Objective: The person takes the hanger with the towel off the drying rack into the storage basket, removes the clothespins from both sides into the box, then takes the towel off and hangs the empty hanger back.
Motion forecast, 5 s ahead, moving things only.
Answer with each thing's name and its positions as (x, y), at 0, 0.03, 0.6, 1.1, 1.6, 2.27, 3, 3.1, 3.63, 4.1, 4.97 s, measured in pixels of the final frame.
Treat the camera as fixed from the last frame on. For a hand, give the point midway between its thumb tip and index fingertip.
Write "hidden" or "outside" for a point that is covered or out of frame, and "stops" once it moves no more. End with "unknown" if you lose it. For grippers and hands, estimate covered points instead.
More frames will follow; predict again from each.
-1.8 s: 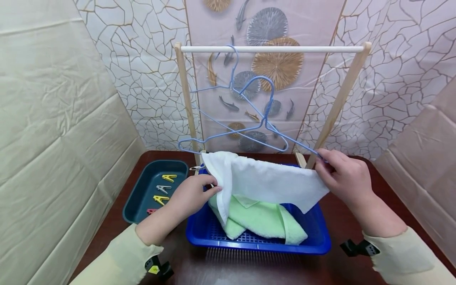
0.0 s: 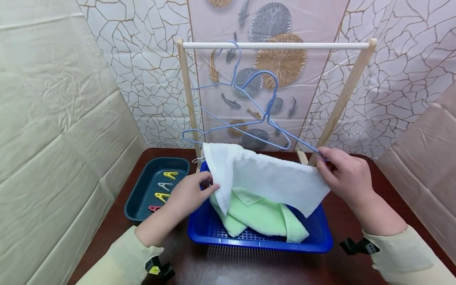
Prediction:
left hand: (222, 186) (221, 185) (213, 163) (211, 155) (211, 158) (213, 164) (215, 171) (215, 172) (217, 176) (219, 178) (224, 189)

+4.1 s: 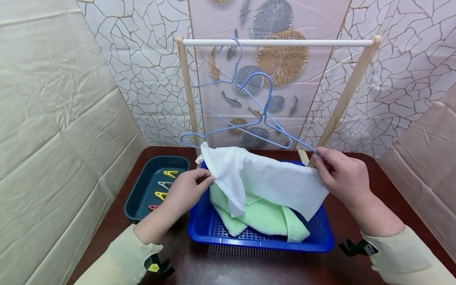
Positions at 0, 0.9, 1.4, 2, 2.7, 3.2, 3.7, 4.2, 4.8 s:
left hand: (219, 178) (224, 189) (225, 192) (222, 192) (216, 182) (210, 163) (207, 156) (207, 158) (208, 164)

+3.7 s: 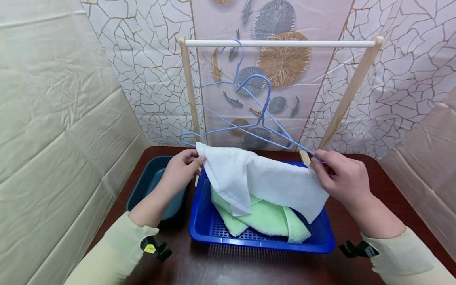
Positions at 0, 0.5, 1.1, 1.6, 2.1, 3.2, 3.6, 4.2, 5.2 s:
left hand: (209, 156) (208, 158) (210, 164) (211, 171) (211, 177) (212, 187) (211, 188) (207, 181) (217, 159)

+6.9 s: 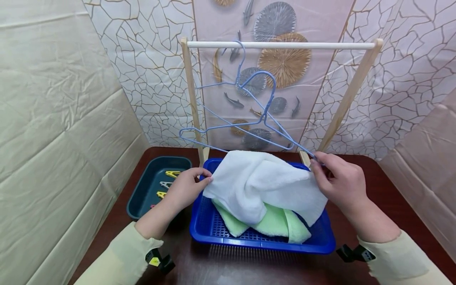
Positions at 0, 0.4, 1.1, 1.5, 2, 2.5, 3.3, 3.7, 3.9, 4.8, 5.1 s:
left hand: (217, 178) (217, 182) (216, 180) (217, 173) (223, 164) (233, 161) (233, 166) (234, 169) (233, 170) (232, 175) (231, 176)

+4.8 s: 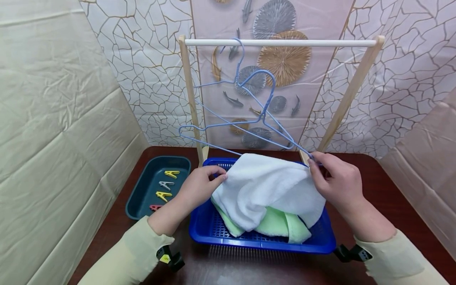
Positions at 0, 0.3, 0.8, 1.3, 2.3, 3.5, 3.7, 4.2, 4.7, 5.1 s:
blue wire hanger: (260, 127) (261, 125) (262, 125) (261, 126) (257, 126) (260, 124) (260, 124) (264, 121) (283, 104) (320, 84)
white towel: (266, 188) (266, 187) (267, 187) (266, 188) (266, 188) (262, 207) stops
left hand: (232, 176) (231, 176) (230, 177) (229, 176) (239, 162) (234, 176) (231, 176) (225, 174) (219, 170) (216, 164)
right hand: (313, 159) (314, 159) (315, 159) (313, 159) (311, 158) (312, 158) (312, 158) (317, 155) (339, 141) (372, 128)

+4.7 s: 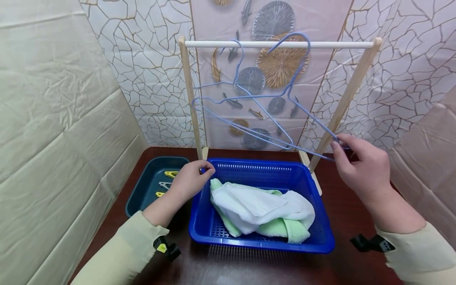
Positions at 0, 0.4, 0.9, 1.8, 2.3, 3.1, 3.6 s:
blue wire hanger: (281, 105) (318, 85) (347, 86) (316, 92) (305, 87) (293, 86) (287, 90)
left hand: (219, 170) (216, 165) (209, 154) (196, 123) (199, 114) stops
right hand: (337, 141) (369, 129) (397, 132) (368, 127) (353, 117) (341, 116) (332, 118)

